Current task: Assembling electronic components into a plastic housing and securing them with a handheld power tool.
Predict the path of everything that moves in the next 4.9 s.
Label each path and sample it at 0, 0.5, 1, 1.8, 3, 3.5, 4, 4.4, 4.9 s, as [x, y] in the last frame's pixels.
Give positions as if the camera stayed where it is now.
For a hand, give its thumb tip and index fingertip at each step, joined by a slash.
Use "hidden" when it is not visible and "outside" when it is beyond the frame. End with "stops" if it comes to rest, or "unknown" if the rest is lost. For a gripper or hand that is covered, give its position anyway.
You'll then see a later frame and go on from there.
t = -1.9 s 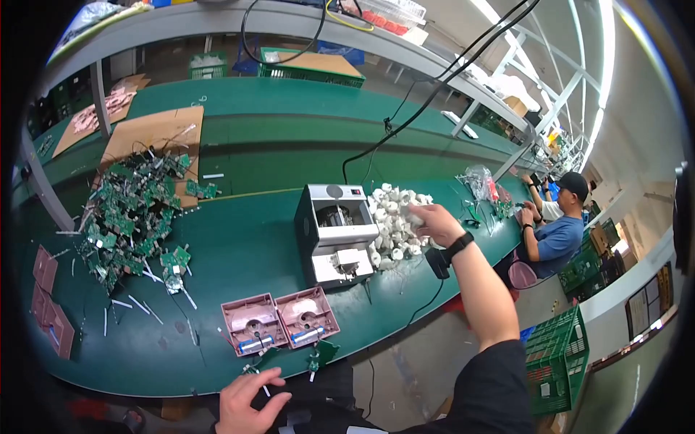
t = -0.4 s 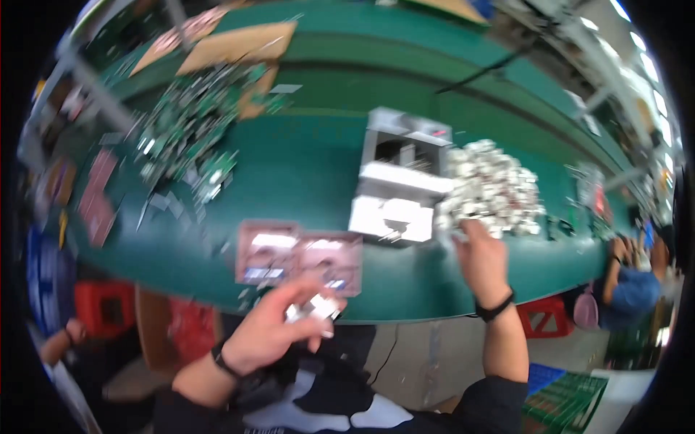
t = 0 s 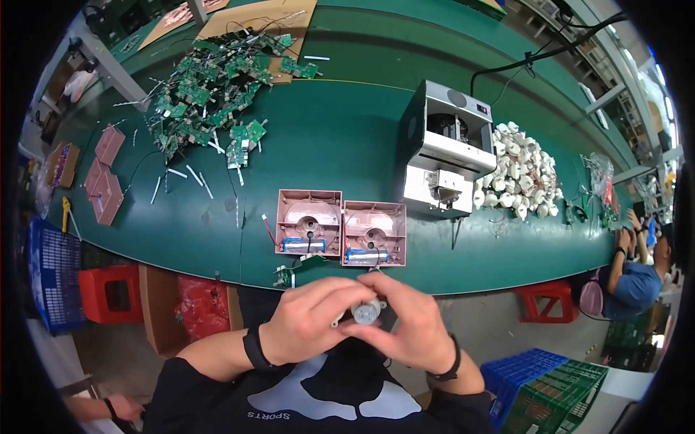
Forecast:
small white motor with wires: [366, 312] [367, 301] [345, 311] [393, 247] [374, 238] stops
small white motor with wires: hidden hidden hidden hidden hidden [279, 283] [283, 295] [293, 296] [311, 303]
green circuit board with wires: [371, 280] [371, 280] [371, 280] hidden [383, 293] [353, 285] stops
left hand: [363, 311]/[369, 289] [327, 364]/[345, 355] [347, 307]/[375, 305] [376, 305]/[375, 265] [355, 315]/[357, 290] [286, 292]/[297, 265] [285, 300]/[300, 293] [291, 305]/[303, 279] [308, 320]/[303, 293]
right hand: [353, 322]/[366, 288] [366, 300]/[380, 277] [350, 327]/[360, 303] [407, 262]/[409, 241] [393, 258]/[383, 243] [415, 260]/[393, 234] [306, 321]/[307, 298] [329, 312]/[331, 306] [308, 324]/[315, 290]

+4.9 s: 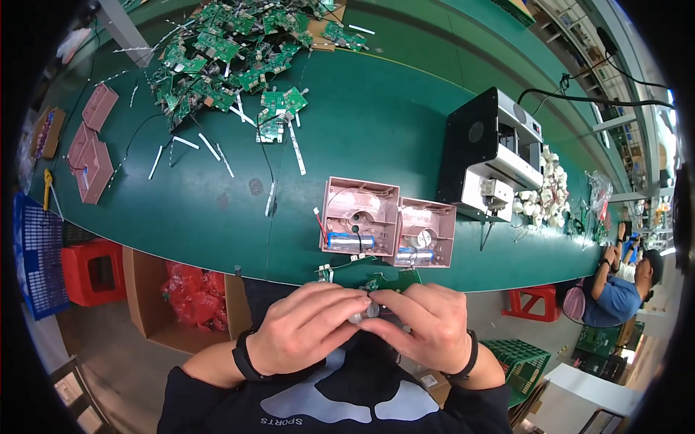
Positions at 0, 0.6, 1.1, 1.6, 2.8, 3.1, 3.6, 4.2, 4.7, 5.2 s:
small white motor with wires: [366, 310] [371, 232] [356, 224] [359, 219] [345, 224] [348, 221] stops
black electric screwdriver: hidden hidden hidden hidden [562, 175] [592, 220] [586, 199] [575, 257] [582, 235] [583, 215]
left hand: [356, 325]/[363, 302] [336, 288]/[334, 263] [329, 289]/[334, 267] [327, 293]/[327, 257] [342, 224]/[332, 178] [341, 223]/[330, 179] [346, 220]/[332, 177] stops
right hand: [362, 332]/[375, 298] [374, 244]/[376, 221] [364, 241]/[363, 218] [386, 242]/[372, 228] [570, 180]/[571, 169] [598, 211]/[590, 187] [591, 176]/[586, 170] [588, 241]/[582, 220] [605, 220]/[597, 203] unknown

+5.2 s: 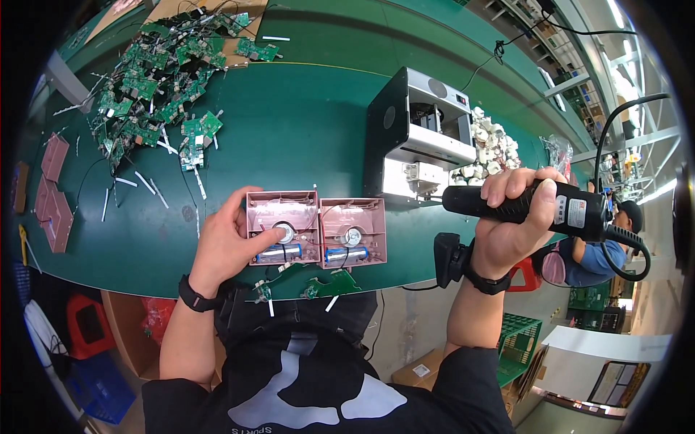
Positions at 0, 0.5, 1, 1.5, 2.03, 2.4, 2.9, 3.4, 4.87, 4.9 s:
black electric screwdriver: [525, 183] [522, 162] [477, 257] [452, 234] [506, 245] [524, 182] [439, 260] [407, 251] [370, 253] [369, 251]
left hand: [278, 230]/[260, 193] [280, 231]/[260, 195] [280, 232]/[261, 196] [283, 234]/[263, 197] [279, 231]/[261, 194] [276, 234]/[260, 195] [285, 230]/[264, 195] [286, 234]/[264, 196] [292, 237]/[270, 202] [294, 237]/[270, 202]

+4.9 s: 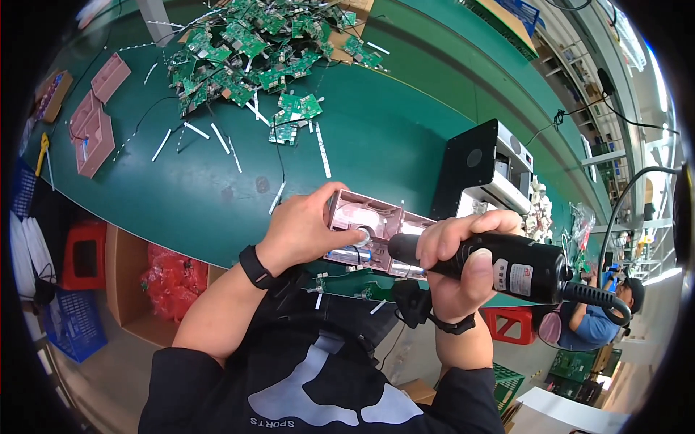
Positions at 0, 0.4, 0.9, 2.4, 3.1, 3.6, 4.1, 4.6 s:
pink plastic housing with battery: [359, 228] [360, 227] [357, 230] [358, 228] [348, 226] [371, 227] [366, 213] [386, 113]
pink plastic housing with battery: [413, 241] [413, 241] [413, 241] [413, 241] [413, 241] [413, 241] [423, 245] [438, 148]
small white motor with wires: [416, 251] [416, 251] [416, 251] [416, 251] [416, 251] [416, 251] [408, 247] [405, 152]
small white motor with wires: [362, 233] [360, 236] [356, 235] hidden [347, 232] [369, 235] [343, 218] hidden
black electric screwdriver: [480, 260] [457, 260] [568, 280] [432, 230] [552, 224] hidden hidden hidden
green circuit board with wires: [375, 290] [375, 290] [375, 290] [375, 290] [375, 290] [375, 290] [372, 283] [377, 183]
left hand: [361, 237]/[344, 198] [357, 235]/[343, 193] [345, 229]/[338, 191] [351, 195]/[348, 191] [331, 193]/[333, 188] [368, 243]/[353, 229] [377, 246]/[358, 251] [378, 144]/[362, 142]
right hand: [480, 257]/[481, 222] [432, 259]/[449, 222] [599, 279]/[587, 257] [411, 218]/[427, 185] [569, 197]/[556, 208] [512, 183]/[505, 175] [515, 212]/[516, 203] [442, 279]/[442, 281]

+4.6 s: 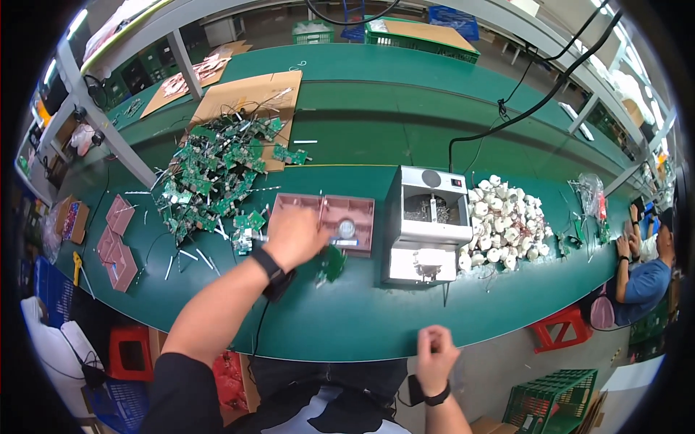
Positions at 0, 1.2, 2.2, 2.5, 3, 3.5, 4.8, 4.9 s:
pink plastic housing with battery: [296, 212] [323, 129] stops
pink plastic housing with battery: [347, 224] [516, 144] stops
small white motor with wires: [346, 229] [398, 126] hidden hidden hidden hidden hidden hidden
green circuit board with wires: hidden [355, 153] [267, 164] stops
green circuit board with wires: [329, 264] [393, 138] [326, 176] stops
pink plastic housing with battery: [110, 245] [110, 245] [110, 245] [110, 245] [112, 252] [158, 296] [281, 310] [280, 314]
pink plastic housing with battery: [121, 268] [121, 268] [121, 268] [121, 268] [133, 270] [206, 313] [340, 312] [337, 311]
left hand: [323, 229]/[311, 232] [398, 162]/[394, 156] [197, 269]/[198, 259] [109, 263]/[106, 259] [120, 261]/[118, 255] [183, 310]/[177, 303] [270, 341]/[278, 337] [276, 344]/[280, 338]
right hand: [425, 329]/[426, 331] [408, 339]/[408, 344] [415, 325]/[420, 325] [416, 325]/[422, 325] [408, 325]/[415, 322] [324, 352]/[326, 344] [369, 297]/[376, 279] [364, 299]/[370, 282]

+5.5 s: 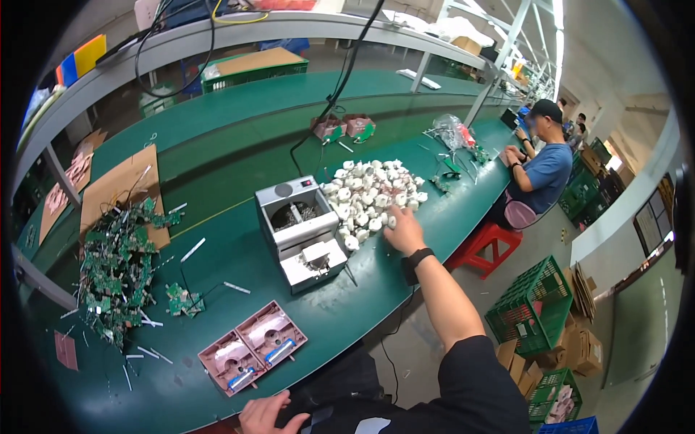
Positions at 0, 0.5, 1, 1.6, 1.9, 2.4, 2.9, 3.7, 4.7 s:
small white motor with wires: [391, 220] [387, 221] [394, 154] [380, 149] [397, 162] [408, 133] [421, 100] hidden [317, 379]
small white motor with wires: hidden hidden hidden hidden hidden [420, 228] [420, 228] hidden [301, 360]
left hand: [302, 413]/[284, 392] [315, 404]/[308, 387] [309, 403]/[303, 387] [325, 397]/[323, 382] [308, 405]/[299, 391] [321, 392]/[321, 377] [316, 398]/[308, 384] [326, 400]/[319, 387] [305, 350]/[332, 346]
right hand: [389, 225]/[395, 209] [383, 230]/[383, 216] [385, 157]/[385, 151] [373, 147]/[372, 156] [392, 152]/[389, 163] [364, 183]/[372, 187] [418, 96]/[416, 106] [374, 235]/[379, 218] [330, 356]/[321, 341]

